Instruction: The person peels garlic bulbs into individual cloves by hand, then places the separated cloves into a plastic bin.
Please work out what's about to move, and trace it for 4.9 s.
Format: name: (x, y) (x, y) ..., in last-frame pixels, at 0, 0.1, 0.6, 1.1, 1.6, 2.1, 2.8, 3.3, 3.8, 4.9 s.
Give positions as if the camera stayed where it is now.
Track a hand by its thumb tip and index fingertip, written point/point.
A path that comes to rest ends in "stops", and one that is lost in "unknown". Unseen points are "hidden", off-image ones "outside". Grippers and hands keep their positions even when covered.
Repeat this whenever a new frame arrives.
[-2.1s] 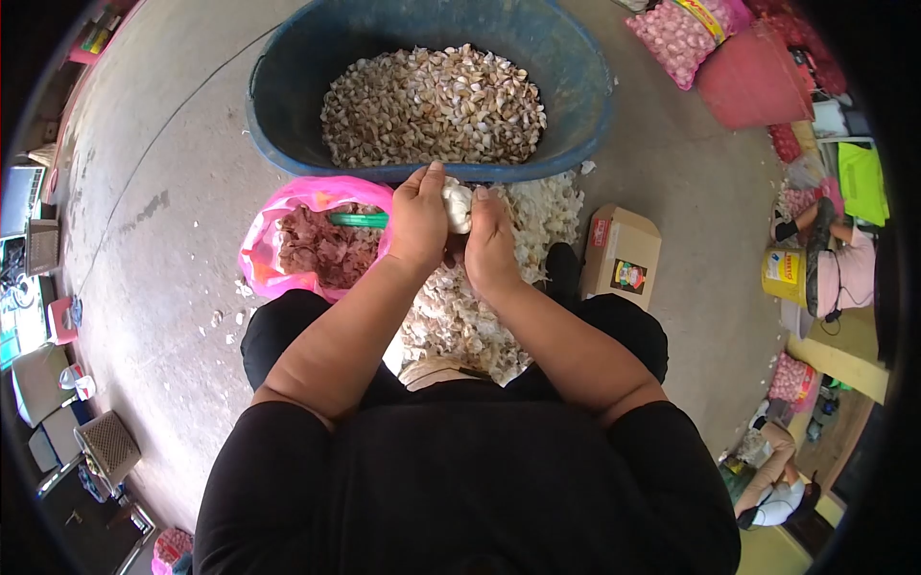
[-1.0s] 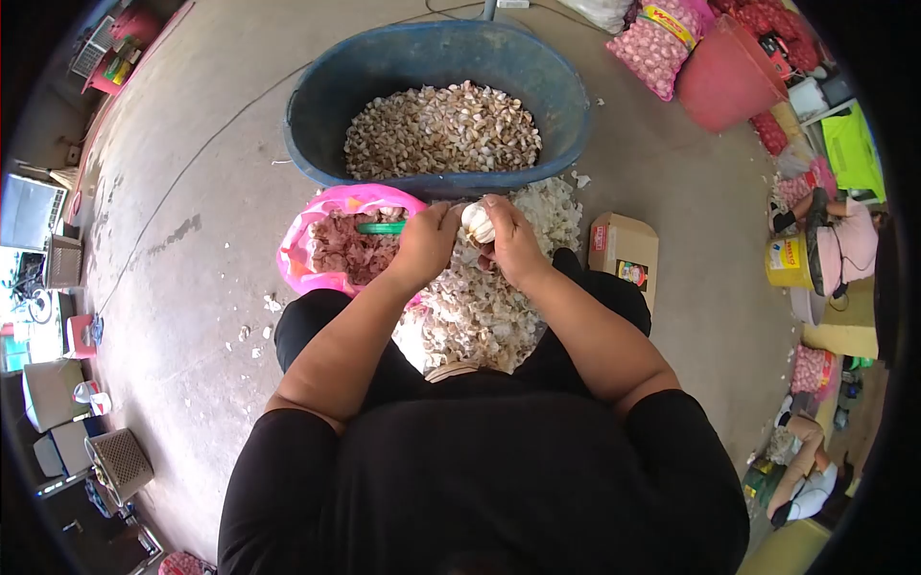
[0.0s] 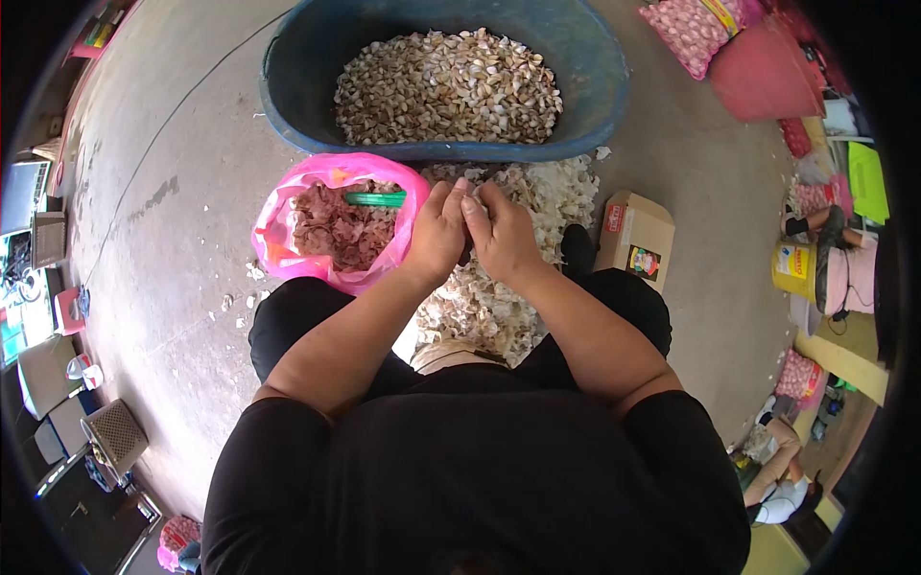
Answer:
white garlic bulb: (469, 201) (464, 199) (466, 195) (474, 194) (471, 193) (469, 196) (451, 180) (464, 197) (477, 181) (463, 204)
left hand: (458, 182)/(467, 199) (457, 179)/(466, 196) (450, 172)/(465, 180) (470, 181)/(471, 184) (474, 195)/(471, 191) (486, 207)/(477, 193) (463, 192)/(465, 180) (477, 216)/(472, 206) (475, 192)/(479, 192) (472, 196)/(475, 207)
right hand: (463, 203)/(476, 205) (464, 198)/(471, 201) (483, 171)/(470, 179) (481, 199)/(469, 178) (495, 191)/(487, 181) (496, 182)/(490, 189) (546, 113)/(519, 121) (465, 192)/(471, 195) (497, 162)/(494, 172) (490, 178)/(490, 189)

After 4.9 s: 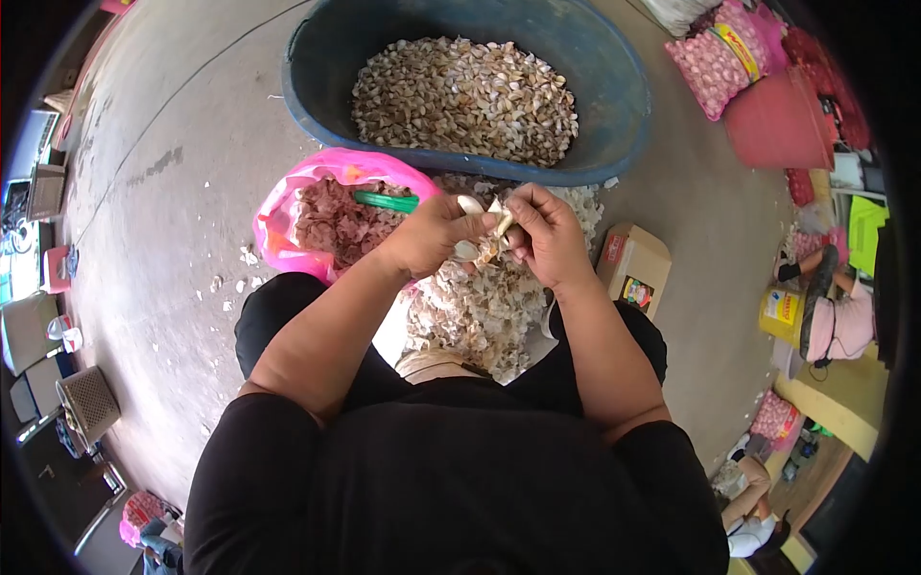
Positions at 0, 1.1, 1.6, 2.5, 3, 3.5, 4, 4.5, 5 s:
white garlic bulb: (482, 223) (470, 221) (475, 228) (490, 207) (492, 209) (484, 217) (491, 204) (492, 220) (497, 228)
left hand: (493, 216)/(493, 227) (484, 237)/(469, 242) (488, 233)/(483, 231) (476, 186)/(481, 200) (476, 192)/(492, 205) (473, 179)/(499, 209) (472, 172)/(494, 193) (484, 184)/(509, 216) (494, 189)/(509, 212)
right hand: (514, 201)/(511, 212) (546, 174)/(527, 172) (507, 203)/(503, 217) (486, 205)/(497, 207) (485, 208)/(500, 216) (513, 190)/(508, 200) (517, 215)/(525, 196) (488, 216)/(507, 217) (471, 237)/(501, 217)

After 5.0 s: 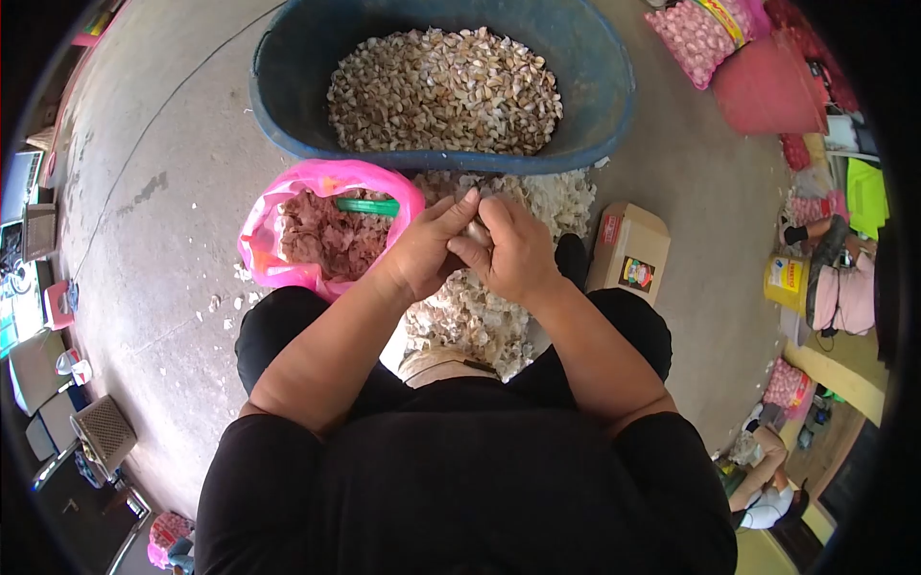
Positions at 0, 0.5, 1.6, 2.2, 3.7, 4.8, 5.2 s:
white garlic bulb: (476, 230) (475, 243) (461, 208) (464, 219) (447, 204) (471, 215) (455, 215)
left hand: (468, 189)/(489, 211) (461, 202)/(480, 220) (464, 204)/(456, 199) (463, 217)/(458, 217) (449, 207)/(446, 186) (470, 212)/(467, 208) (446, 194)/(462, 205)
right hand: (448, 244)/(479, 219) (475, 216)/(486, 223) (477, 201)/(472, 207) (483, 206)/(475, 214) (494, 213)/(499, 203) (468, 228)/(457, 197) (482, 218)/(467, 196)

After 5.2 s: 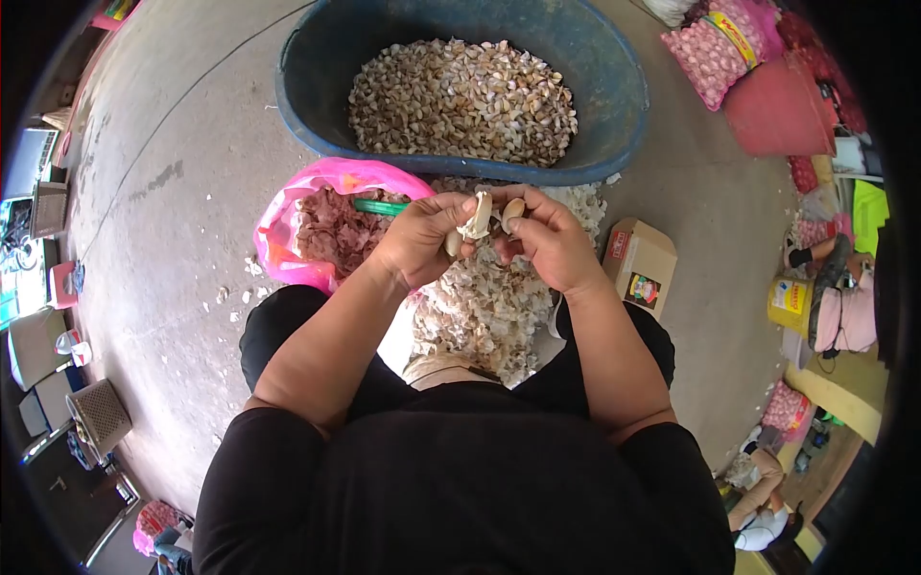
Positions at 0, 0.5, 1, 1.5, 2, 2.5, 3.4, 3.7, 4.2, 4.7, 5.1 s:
white garlic bulb: (476, 217) (488, 207) (494, 217) (520, 238) (535, 219) (495, 173) hidden hidden hidden hidden hidden
garlic bulb with dry stem: hidden hidden hidden hidden hidden hidden hidden (272, 225) (251, 209) (252, 195) (290, 187)
green utility knife: (378, 207) (378, 207) (378, 207) (378, 207) (378, 207) (378, 207) hidden hidden (360, 216) (373, 204) (370, 190)
left hand: (468, 197)/(483, 209) (478, 198)/(479, 205) (481, 223)/(479, 217) (475, 221)/(471, 216) (483, 249)/(479, 236) (478, 293)/(471, 264) (263, 309)/(245, 296) (247, 234)/(232, 218) (220, 191)/(256, 178) (215, 176)/(259, 165) (246, 158)/(296, 157)
right hand: (502, 222)/(488, 200) (492, 211)/(488, 198) (483, 231)/(482, 213) (501, 260)/(507, 241) (530, 198)/(522, 200) (517, 146)/(476, 164) (314, 217)/(308, 198) (286, 230)/(302, 200) (374, 218)/(377, 219) (380, 205)/(384, 192) (378, 249)/(394, 225)

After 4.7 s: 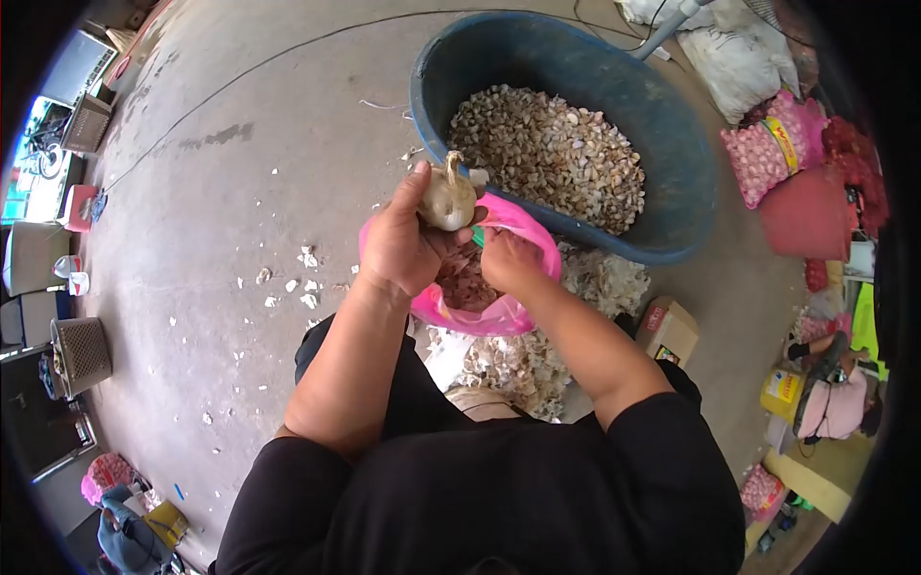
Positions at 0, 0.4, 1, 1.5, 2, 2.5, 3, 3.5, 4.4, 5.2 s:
garlic bulb with dry stem: (448, 200) (504, 212) (531, 220) (549, 236) (546, 239) (538, 209) (515, 200) (600, 270) (620, 282) (616, 279)
green utility knife: (479, 236) (572, 231) (570, 253) (625, 231) (613, 253) (588, 226) (543, 260) (457, 236) stops
left hand: (415, 163)/(459, 174) (474, 165)/(514, 186) (502, 175)/(527, 196) (541, 183)/(566, 209) (541, 190)/(555, 210) (509, 167)/(539, 179) (477, 161)/(516, 166) (622, 269)/(617, 261) (620, 257)/(620, 266) (615, 252)/(623, 263)
right hand: (490, 240)/(493, 228) (575, 295)/(582, 278) (589, 317)/(602, 301) (649, 283)/(653, 271) (635, 299)/(647, 291) (602, 289)/(603, 305) (556, 312)/(569, 306) (595, 301)/(607, 297) (632, 273)/(627, 274) (632, 276)/(631, 270)

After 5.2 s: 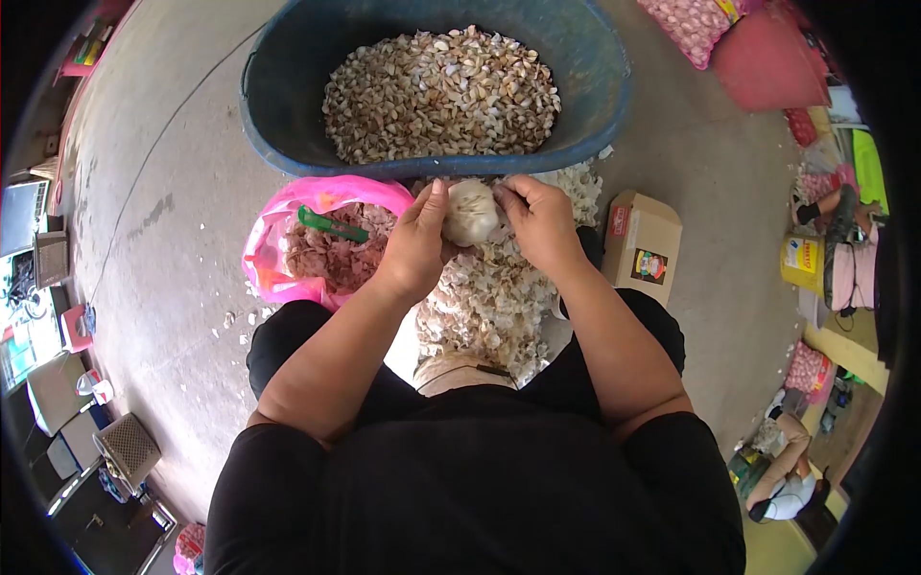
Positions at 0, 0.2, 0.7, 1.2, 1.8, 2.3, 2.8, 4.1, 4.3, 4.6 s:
garlic bulb with dry stem: (471, 213) (471, 212) (464, 222) (465, 226) (450, 224) (470, 239) (450, 219) (456, 238) (462, 245) (464, 246)
left hand: (439, 185)/(471, 190) (459, 187)/(471, 186) (489, 246)/(471, 203) (480, 248)/(467, 205) (471, 245)/(448, 203) (479, 259)/(466, 217) (467, 243)/(452, 198) (465, 248)/(464, 212) (469, 247)/(468, 213) (465, 243)/(472, 212)
right hand: (498, 198)/(497, 191) (482, 200)/(483, 180) (494, 223)/(492, 206) (501, 210)/(502, 201) (485, 226)/(486, 219) (509, 215)/(518, 214) (485, 220)/(484, 211) (488, 239)/(494, 233) (491, 245)/(500, 239) (520, 202)/(525, 198)

